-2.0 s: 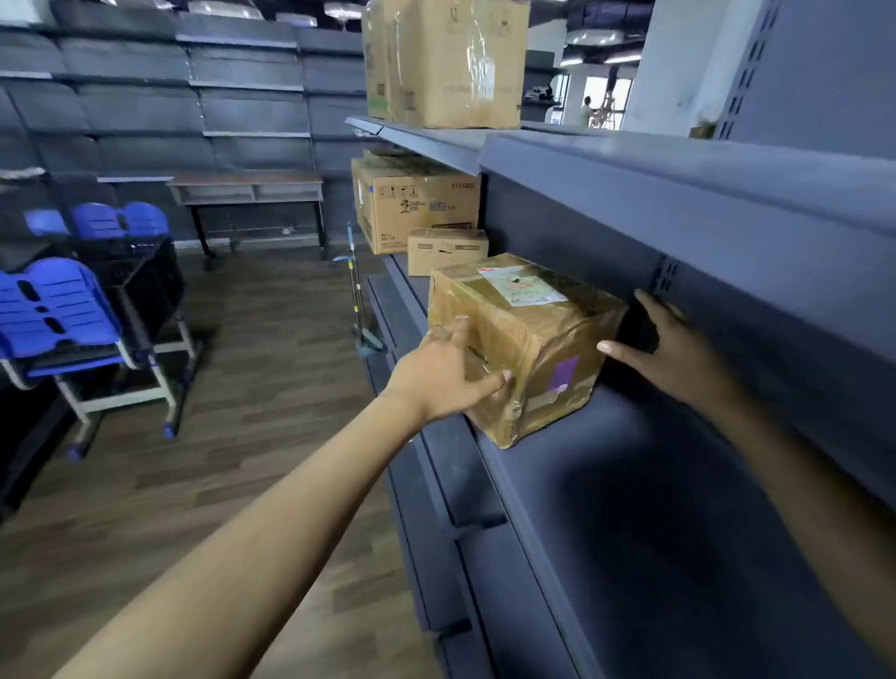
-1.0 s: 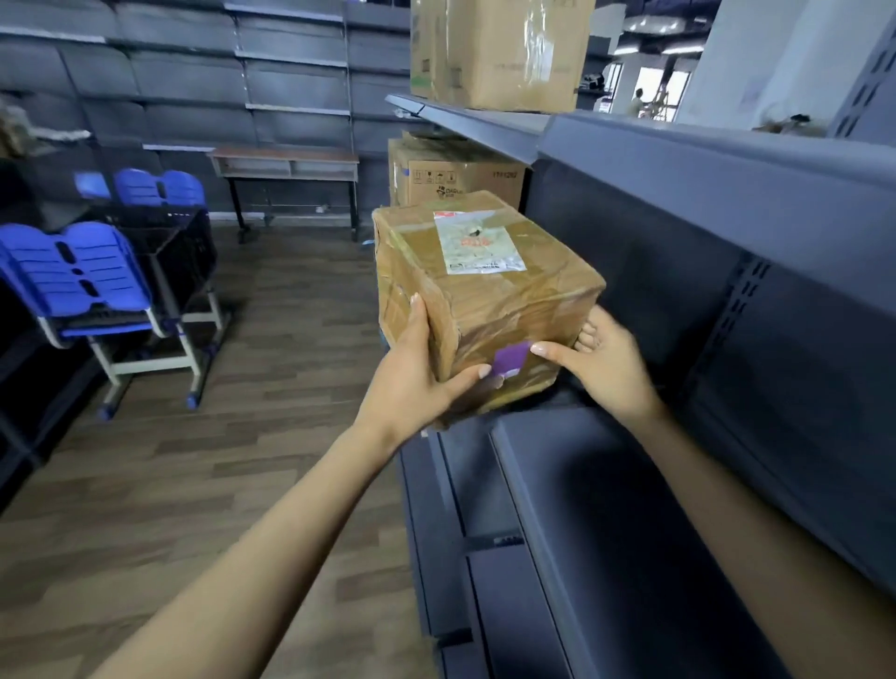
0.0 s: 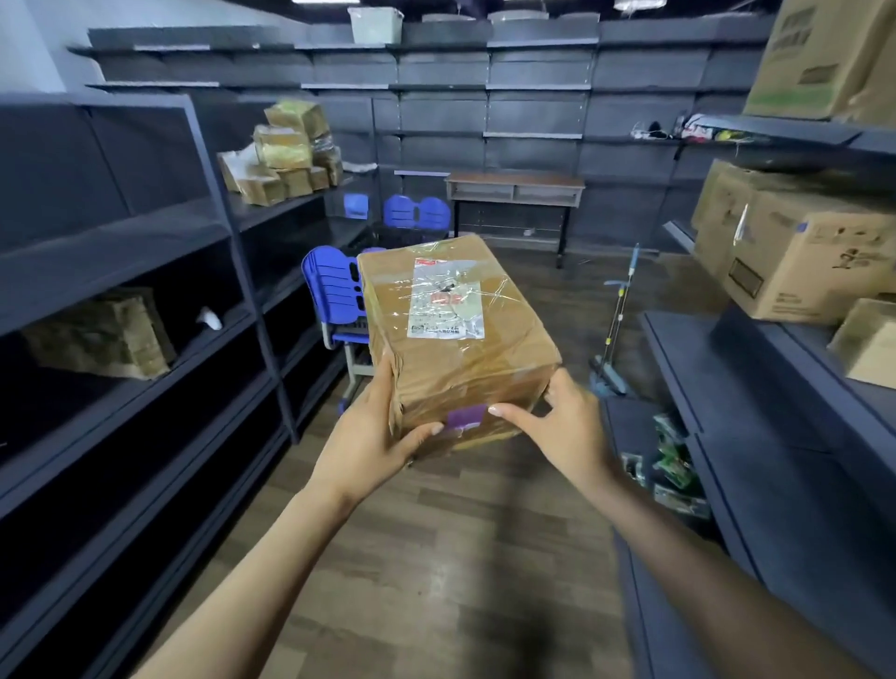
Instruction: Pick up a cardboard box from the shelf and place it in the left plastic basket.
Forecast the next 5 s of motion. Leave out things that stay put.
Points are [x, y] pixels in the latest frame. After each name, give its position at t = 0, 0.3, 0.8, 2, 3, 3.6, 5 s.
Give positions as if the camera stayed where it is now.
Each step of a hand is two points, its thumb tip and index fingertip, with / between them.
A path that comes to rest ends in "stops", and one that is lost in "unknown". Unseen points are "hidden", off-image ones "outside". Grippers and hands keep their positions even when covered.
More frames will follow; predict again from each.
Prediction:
large taped cardboard box with purple sticker: [456, 340] [455, 273] [445, 216] [415, 192] [379, 189] [380, 186] [361, 257]
left hand: [441, 421]/[391, 334] [445, 322]/[411, 268] [442, 244]/[413, 213] [426, 211]/[405, 196] [393, 215]/[374, 194] [386, 185]/[380, 193] [365, 261]/[366, 259]
right hand: [492, 407]/[538, 395] [479, 320]/[513, 316] [462, 246]/[479, 240] [435, 199]/[435, 201] [399, 183]/[391, 190] [399, 185]/[389, 186] [368, 251]/[369, 260]

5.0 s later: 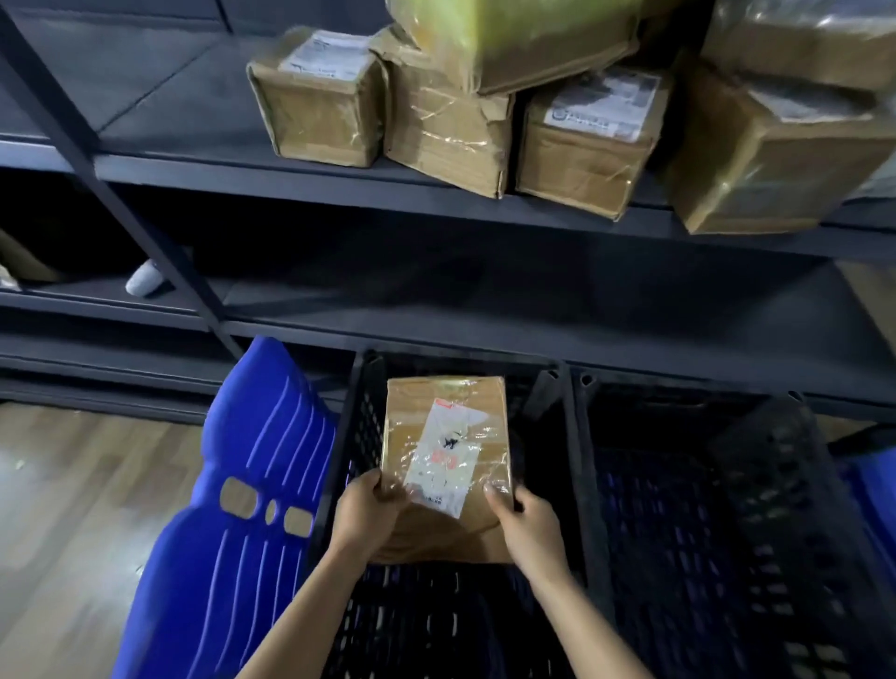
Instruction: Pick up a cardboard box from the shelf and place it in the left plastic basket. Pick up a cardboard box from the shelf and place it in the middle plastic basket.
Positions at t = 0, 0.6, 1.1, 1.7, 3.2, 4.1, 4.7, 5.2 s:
large taped cardboard box with purple sticker: [447, 466] [426, 453] [422, 453] [413, 445] stops
cardboard box with torn top and yellow tape: outside outside outside outside outside outside [594, 505] [663, 509]
left hand: [412, 490]/[398, 496] [390, 465]/[373, 435] [395, 463]/[382, 437] [451, 423]/[417, 368] outside unknown
right hand: [484, 483]/[491, 485] [451, 469]/[452, 486] [441, 470]/[447, 484] [475, 435]/[507, 381] outside outside outside/[681, 567] [843, 668]/[758, 545]

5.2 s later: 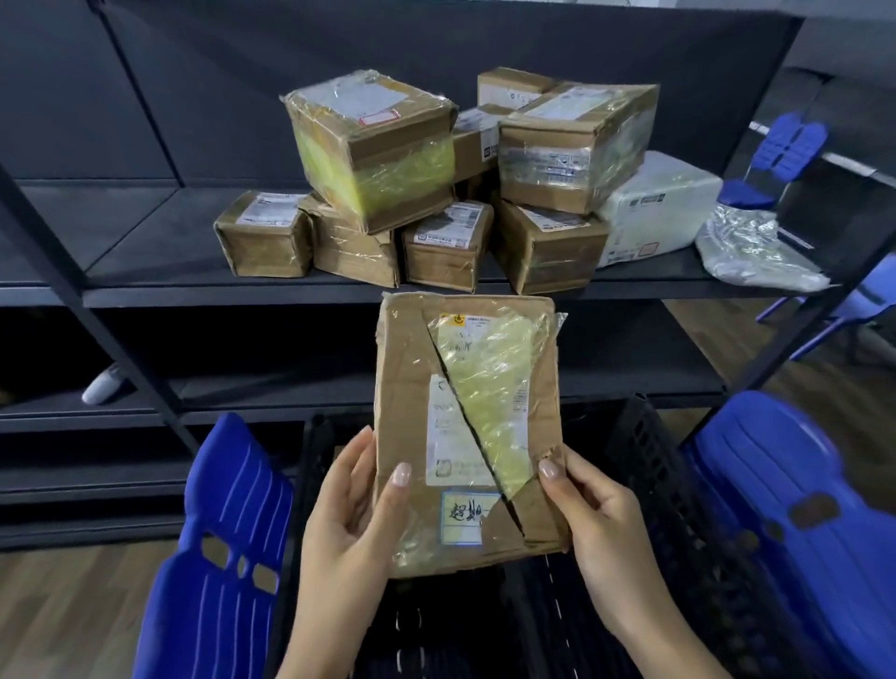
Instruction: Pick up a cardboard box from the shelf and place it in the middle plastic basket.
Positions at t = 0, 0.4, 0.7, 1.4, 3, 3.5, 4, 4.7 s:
cardboard box with torn top and yellow tape: [470, 430] [470, 425] [523, 433] [599, 459] [539, 489] [538, 481] stops
left hand: [409, 486]/[384, 424] [403, 470]/[413, 441] [461, 467]/[469, 445] [560, 479]/[573, 488] [539, 522]/[523, 489] unknown
right hand: [541, 474]/[520, 441] [545, 452]/[532, 418] [592, 457]/[578, 429] [631, 470]/[631, 463] [576, 503]/[565, 507] unknown

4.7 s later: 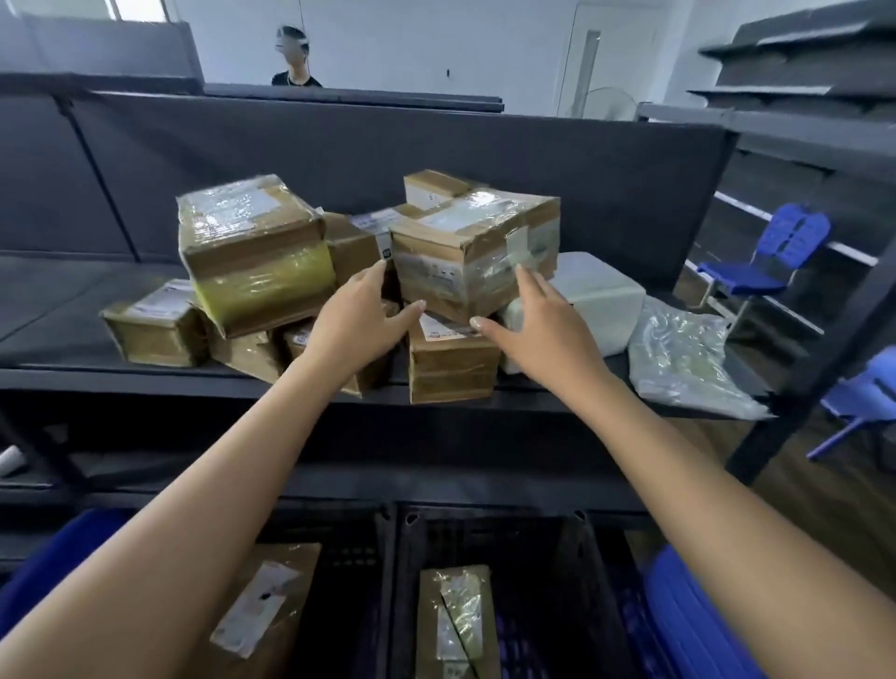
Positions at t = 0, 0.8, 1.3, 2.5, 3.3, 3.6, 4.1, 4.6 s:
cardboard box with white label and clear tape: [476, 252] [474, 243] [490, 249] [494, 478] [557, 538] [566, 606] [544, 606] [533, 608]
left hand: [423, 300]/[380, 252] [436, 248]/[401, 237] [426, 254]/[412, 265] [456, 567]/[408, 518] [533, 588]/[500, 546] [542, 635]/[521, 644] [529, 634]/[514, 637] [520, 637]/[503, 628]
right hand: [472, 317]/[520, 254] [444, 282]/[509, 233] [498, 338]/[569, 247] [571, 580]/[575, 482] [617, 599]/[626, 540] [608, 652]/[619, 614] [575, 642]/[587, 615] [566, 639]/[578, 618]

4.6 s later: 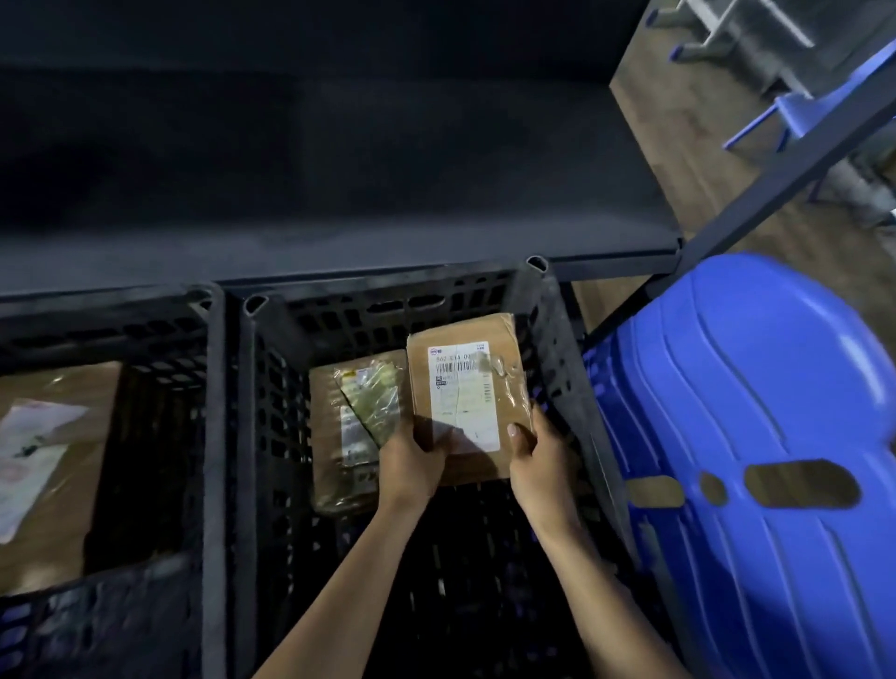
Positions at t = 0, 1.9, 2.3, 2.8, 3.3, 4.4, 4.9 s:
cardboard box with white label and clear tape: [468, 398] [458, 415] stops
left hand: [451, 430]/[427, 423] [431, 439]/[426, 394] [343, 285]/[262, 158] unknown
right hand: [512, 424]/[527, 396] [493, 449]/[488, 396] [449, 298]/[459, 148] unknown

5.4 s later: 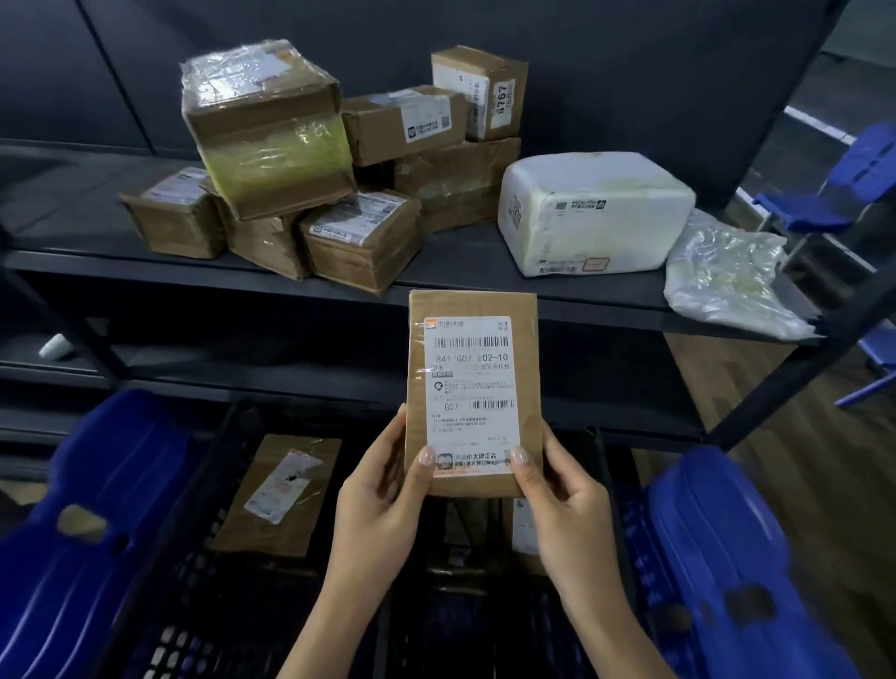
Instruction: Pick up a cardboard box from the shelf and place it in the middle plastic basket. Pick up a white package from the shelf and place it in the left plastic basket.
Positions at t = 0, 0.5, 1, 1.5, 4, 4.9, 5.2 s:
small cardboard box with barcode label: [473, 392] [455, 458] [480, 580] [469, 623] [460, 632] hidden hidden
left hand: [435, 459]/[414, 406] [415, 512]/[407, 466] [446, 623]/[453, 597] [432, 674]/[439, 668] [480, 520]/[462, 478] [554, 264]/[530, 205] [559, 219]/[526, 160]
right hand: [512, 457]/[523, 409] [483, 516]/[500, 472] [505, 635]/[512, 598] [492, 675]/[496, 647] [520, 555]/[527, 506] [646, 262]/[678, 208] [657, 227]/[693, 168]

